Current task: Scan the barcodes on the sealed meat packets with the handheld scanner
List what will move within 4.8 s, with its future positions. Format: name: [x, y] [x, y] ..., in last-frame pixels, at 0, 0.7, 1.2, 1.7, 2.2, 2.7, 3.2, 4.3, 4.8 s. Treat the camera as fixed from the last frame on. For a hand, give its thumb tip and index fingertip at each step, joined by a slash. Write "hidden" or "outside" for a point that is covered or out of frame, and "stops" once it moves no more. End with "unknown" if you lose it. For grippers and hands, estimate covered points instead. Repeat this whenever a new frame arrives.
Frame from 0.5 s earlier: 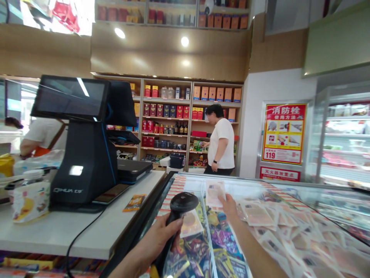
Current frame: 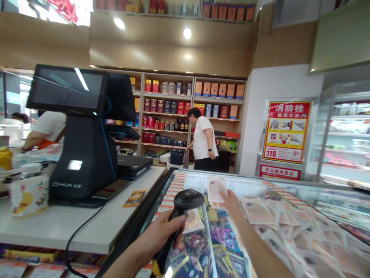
black and yellow barcode scanner: [179, 215] [179, 213] [163, 218] [142, 227] [136, 221] [161, 221] [169, 220] [175, 215] [190, 207]
sealed meat packet: [217, 191] [217, 190] [224, 197] [227, 199] stops
sealed meat packet: [192, 221] [192, 221] [192, 221] [192, 221] [196, 204] [211, 197] [212, 193] [227, 195] [233, 200]
left hand: [187, 214]/[184, 225] [187, 212]/[185, 222] [172, 217]/[168, 231] [152, 223]/[146, 239] [144, 221]/[140, 240] [169, 220]/[164, 236] [178, 218]/[175, 232] [183, 211]/[181, 225] [194, 200]/[196, 211]
right hand: [221, 192]/[222, 193] [221, 192]/[222, 193] [231, 195]/[233, 190] [199, 207]/[205, 204] [202, 201]/[202, 201] [214, 196]/[215, 197] [215, 194]/[216, 195] [229, 191]/[234, 185] [218, 196]/[216, 192]

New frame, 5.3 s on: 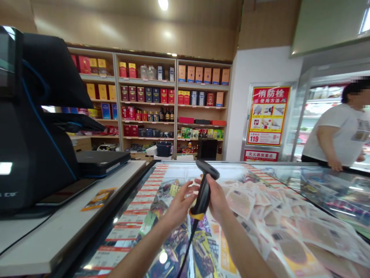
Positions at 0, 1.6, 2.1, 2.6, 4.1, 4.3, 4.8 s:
black and yellow barcode scanner: [204, 188] [200, 204] [195, 206] [168, 214] [172, 206] [185, 200] [223, 192]
sealed meat packet: hidden [185, 194] [161, 192] [142, 196] hidden [136, 197] [134, 199]
left hand: [196, 193]/[194, 183] [176, 192]/[175, 192] [156, 192]/[157, 191] [139, 207]/[143, 195] unknown
right hand: [208, 178]/[201, 178] [197, 193]/[195, 200] [193, 196]/[192, 204] [167, 200]/[161, 215] [170, 192]/[166, 202] [182, 188]/[181, 194] [218, 181]/[217, 186]

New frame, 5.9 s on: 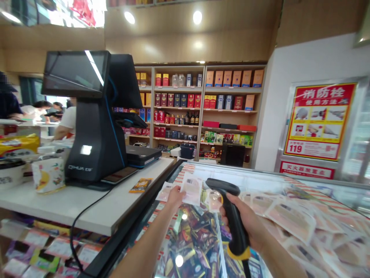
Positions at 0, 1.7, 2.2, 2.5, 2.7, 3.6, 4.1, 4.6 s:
black and yellow barcode scanner: [231, 210] [251, 201] [242, 205] [242, 204] [236, 208] [245, 202] [250, 200] [264, 199]
sealed meat packet: [191, 190] [173, 186] [173, 186] [173, 186] [173, 186] hidden hidden hidden
sealed meat packet: hidden [227, 193] [219, 194] [205, 183] [198, 182] [177, 185] [181, 182] [179, 182]
left hand: [186, 189]/[186, 189] [219, 207]/[208, 189] [207, 193]/[205, 192] [196, 185]/[195, 184] [187, 185]/[188, 182] [169, 189]/[169, 179] [178, 192]/[177, 185] [221, 205]/[213, 192]
right hand: [227, 195]/[221, 203] [247, 188]/[244, 195] [239, 190]/[234, 197] [239, 190]/[232, 196] [234, 192]/[227, 198] [241, 189]/[236, 195] [247, 187]/[242, 193] [258, 184]/[256, 193]

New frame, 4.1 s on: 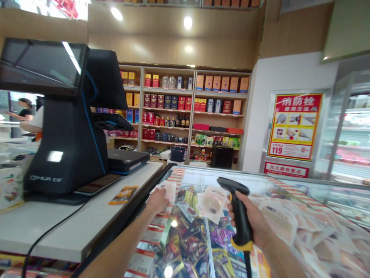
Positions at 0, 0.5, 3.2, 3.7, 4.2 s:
black and yellow barcode scanner: [239, 207] [252, 205] [236, 218] [233, 221] [253, 215]
sealed meat packet: [212, 203] [215, 201] hidden [176, 197] [161, 197]
left hand: [166, 200]/[166, 192] [211, 211]/[203, 198] unknown
right hand: [236, 193]/[231, 199] [246, 190]/[244, 198] [233, 202]/[226, 208] [228, 203]/[222, 211] [248, 200]/[243, 206]

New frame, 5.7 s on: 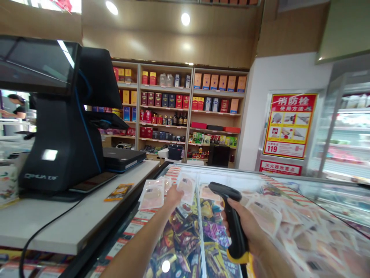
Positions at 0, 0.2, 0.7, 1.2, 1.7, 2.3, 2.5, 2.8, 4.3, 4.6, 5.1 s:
black and yellow barcode scanner: [232, 215] [235, 210] [259, 203] [256, 204] [224, 208] [232, 204] [248, 202] [270, 204] [243, 210] [219, 209] [207, 208]
sealed meat packet: [186, 189] [167, 186] [156, 193] [156, 193] [156, 193] hidden hidden hidden hidden hidden hidden
sealed meat packet: hidden hidden [209, 191] [211, 190] [189, 184] [163, 187] [164, 189] [160, 191] [160, 191] [160, 191] hidden
sealed meat packet: hidden hidden hidden hidden [208, 190] [208, 190] [208, 190] [208, 190] [195, 191] [183, 190] [169, 191]
left hand: [182, 189]/[180, 187] [165, 187]/[162, 185] [192, 191]/[187, 184] [206, 191]/[202, 188] [183, 186]/[181, 184] [161, 187]/[159, 186] [158, 185]/[154, 179] [190, 188]/[188, 178] [192, 190]/[190, 188] [178, 188]/[177, 187] [165, 192]/[163, 191]
right hand: [229, 200]/[224, 207] [232, 198]/[228, 205] [252, 191]/[252, 198] [250, 191]/[249, 197] [221, 193]/[218, 204] [228, 190]/[226, 198] [242, 189]/[241, 197] [263, 191]/[261, 197] [238, 194]/[236, 203] [216, 192]/[212, 203] [204, 191]/[201, 201]

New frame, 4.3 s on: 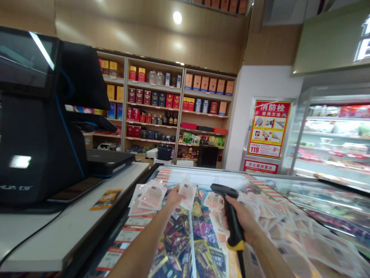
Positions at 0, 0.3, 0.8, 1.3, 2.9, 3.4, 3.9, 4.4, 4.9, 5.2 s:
black and yellow barcode scanner: [230, 211] [210, 212] [199, 212] [221, 203] [248, 222] [204, 223] [205, 216] [189, 214] [175, 212] [152, 210]
sealed meat packet: [187, 195] [175, 194] [161, 196] [148, 199] [149, 195] [149, 195] hidden hidden hidden hidden
sealed meat packet: hidden hidden hidden hidden [198, 208] [171, 199] [145, 202] [157, 213] [152, 215] hidden
left hand: [183, 193]/[181, 191] [170, 192]/[168, 190] [156, 196]/[154, 195] [151, 211]/[147, 198] [190, 201]/[189, 201] [167, 200]/[166, 198] [139, 208]/[136, 200] [167, 209]/[162, 201] [175, 207]/[182, 208] [153, 202]/[161, 203]
right hand: [226, 197]/[224, 205] [207, 197]/[203, 207] [196, 197]/[193, 206] [217, 192]/[215, 199] [245, 207]/[241, 214] [202, 206]/[198, 215] [202, 202]/[200, 211] unknown

